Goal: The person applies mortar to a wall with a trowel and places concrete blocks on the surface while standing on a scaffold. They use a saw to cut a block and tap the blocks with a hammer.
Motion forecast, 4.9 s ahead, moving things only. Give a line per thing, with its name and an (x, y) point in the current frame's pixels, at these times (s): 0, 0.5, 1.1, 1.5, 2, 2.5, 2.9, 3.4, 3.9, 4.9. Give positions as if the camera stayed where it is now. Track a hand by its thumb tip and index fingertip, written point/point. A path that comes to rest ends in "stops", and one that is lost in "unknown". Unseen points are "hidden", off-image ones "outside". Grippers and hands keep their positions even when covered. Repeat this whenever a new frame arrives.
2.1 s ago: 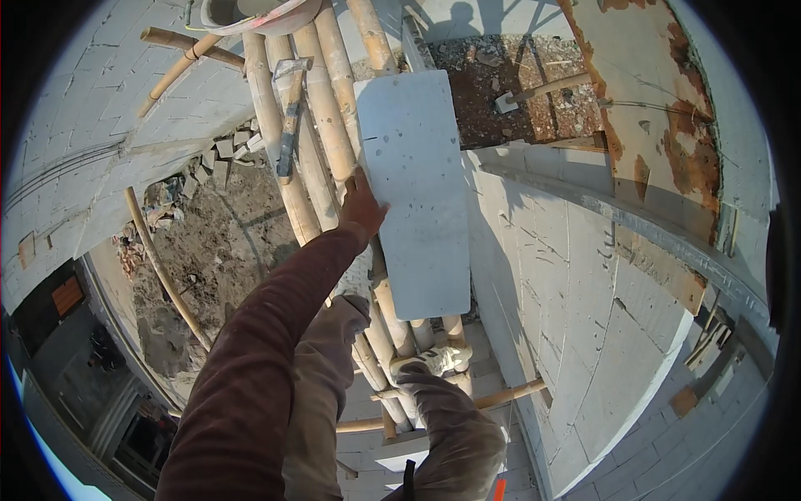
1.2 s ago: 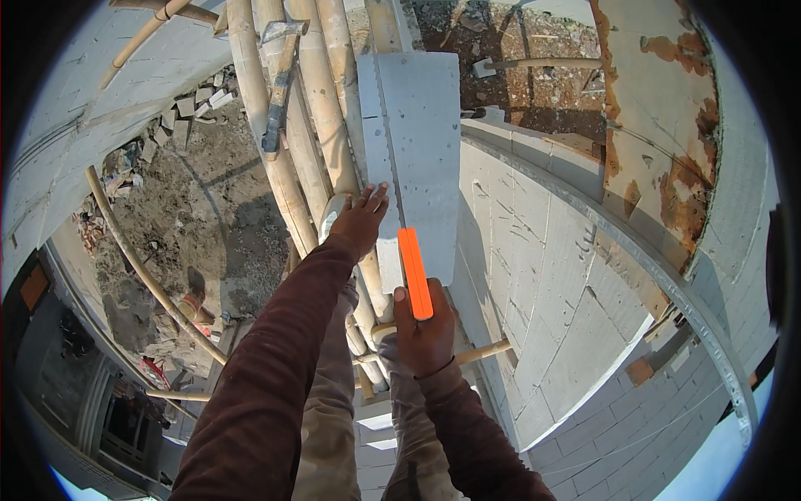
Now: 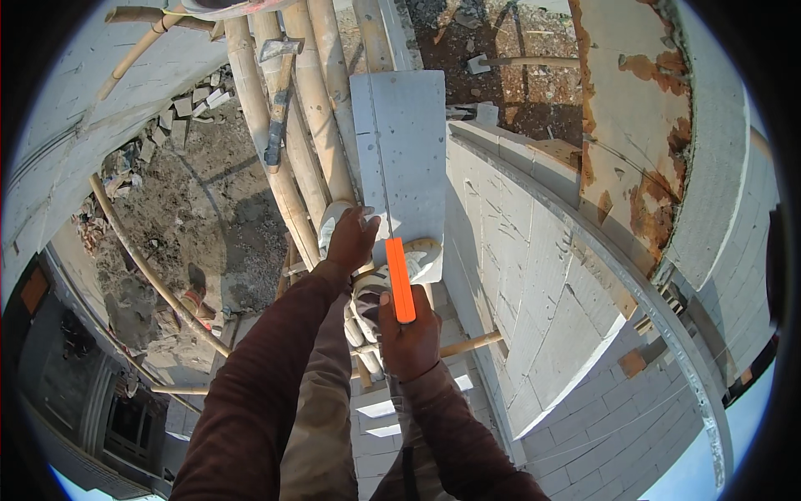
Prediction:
hand saw with orange handle: (387, 210) (394, 210) (394, 210) (390, 212) (387, 212) (394, 235) (396, 241) (395, 237) (386, 239) (393, 171)
left hand: (375, 223)/(369, 212) (414, 268)/(392, 250) (413, 283)/(392, 256) (412, 283)/(389, 258) (418, 297)/(389, 266) (423, 313)/(403, 280) (424, 316)/(404, 280) (432, 338)/(396, 281) (416, 329)/(387, 284) (443, 225)/(397, 201)
right hand: (384, 296)/(397, 299) (393, 295)/(402, 292) (386, 304)/(398, 288) (380, 303)/(393, 286) (390, 291)/(386, 294) (385, 314)/(392, 304) (381, 330)/(395, 317) (390, 344)/(406, 314) (392, 324)/(395, 302) (387, 253)/(405, 220)

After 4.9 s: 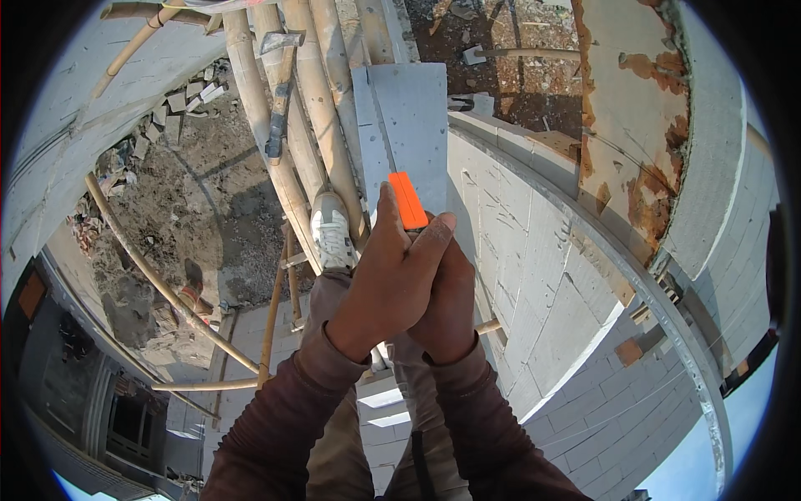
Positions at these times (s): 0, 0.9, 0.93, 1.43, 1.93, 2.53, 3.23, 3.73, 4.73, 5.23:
hand saw with orange handle: (392, 160) (385, 139) (391, 121) (385, 120) (388, 136) (407, 197) (307, 116) (333, 121) (379, 108) (367, 105)
small concrete block offcut: hidden hidden hidden hidden hidden hidden hidden hidden (367, 93) (338, 97)
left hand: (444, 213)/(396, 190) (431, 185)/(410, 171) (426, 152)/(415, 154) (412, 161)/(399, 153) (412, 177)/(399, 169) (440, 265)/(398, 224) (410, 118)/(418, 147) (433, 143)/(421, 168) (372, 77)/(366, 57) (338, 86)/(320, 72)
right hand: (389, 242)/(405, 209) (377, 220)/(397, 189) (370, 187)/(389, 163) (370, 193)/(383, 182) (374, 208)/(383, 194) (398, 282)/(408, 260) (390, 158)/(387, 152) (399, 167)/(393, 172) (401, 70)/(393, 90) (378, 65)/(379, 87)

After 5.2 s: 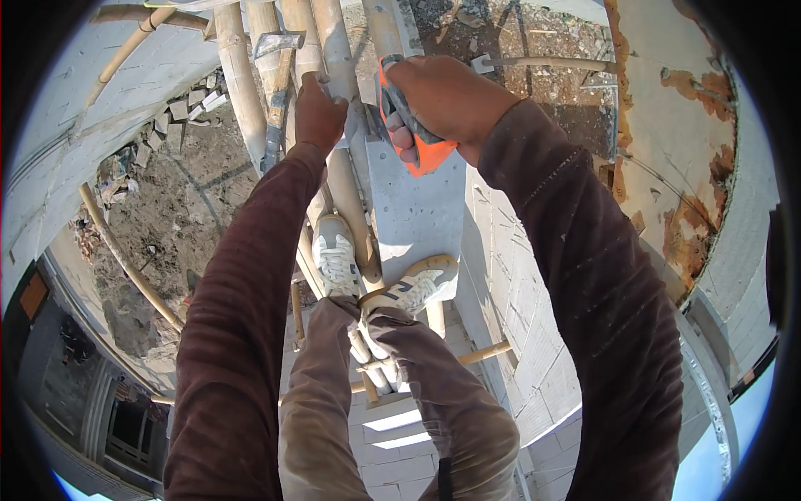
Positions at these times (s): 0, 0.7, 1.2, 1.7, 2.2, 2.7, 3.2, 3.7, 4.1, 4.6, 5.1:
hand saw with orange handle: (386, 125) (506, 252) (498, 344) (477, 374) (414, 388) (378, 353) (425, 329) (356, 346) stops
large grey concrete block: (418, 188) (418, 188) (418, 188) (418, 188) (418, 188) (418, 188) (418, 188) (408, 170) (405, 177) (403, 185) (405, 205)
small concrete block offcut: (343, 110) (311, 131) (309, 146) stops
left hand: (343, 97)/(323, 81) (299, 125)/(285, 114) (325, 246)/(307, 230) (378, 287)/(363, 260) (401, 228)/(419, 197) (411, 191)/(456, 176) (403, 200)/(443, 171) (305, 182)/(285, 164) (326, 168)/(324, 117) (315, 173)/(318, 130) (362, 209)/(328, 189)
right hand: (395, 71)/(396, 100) (492, 448)/(516, 405) (497, 447)/(502, 421) (468, 450)/(471, 443) (381, 440)/(387, 438) (330, 360)/(339, 365) (406, 315)/(414, 318) (427, 206)/(444, 197) (428, 206)/(440, 199) (425, 210)/(438, 203) (418, 228)/(430, 221)

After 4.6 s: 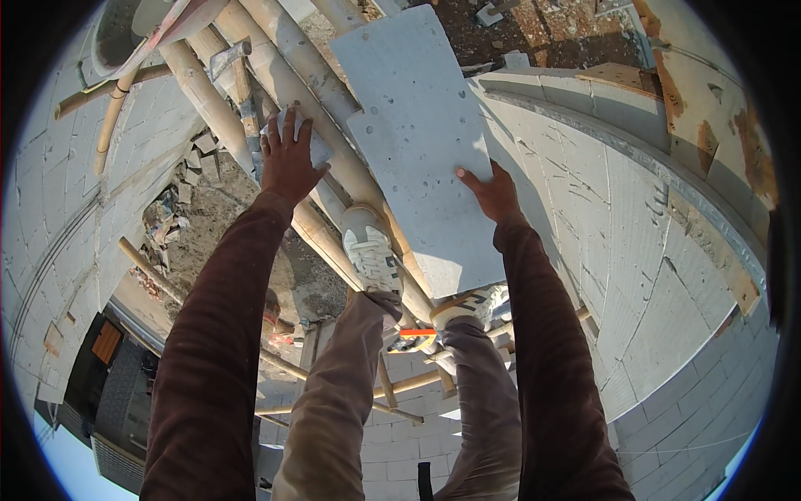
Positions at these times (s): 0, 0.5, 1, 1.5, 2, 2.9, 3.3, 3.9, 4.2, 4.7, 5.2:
large grey concrete block: (422, 150) (426, 173) (435, 180) (435, 178) (441, 162) stops
hammer with wooden handle: (244, 100) (244, 100) (244, 100) (244, 100) (261, 95) hidden hidden hidden hidden hidden hidden
mortar bucket: (144, 25) (144, 25) (144, 25) (144, 25) (144, 25) (144, 25) (144, 25) (144, 25) outside (181, 18) (242, 70)
left hand: (323, 163)/(309, 118) (378, 189)/(339, 176) (379, 153)/(335, 146) (247, 79)/(218, 93) (258, 126)/(240, 114) (344, 70)/(328, 60) (350, 85)/(326, 65) (159, 49)/(185, 38) (159, 33)/(183, 20) (185, 68)/(204, 57) (245, 138)/(268, 133)
right hand: (457, 174)/(475, 162) (455, 197)/(470, 186) (454, 204)/(470, 197) (430, 203)/(488, 177) (426, 197)/(482, 173) unknown

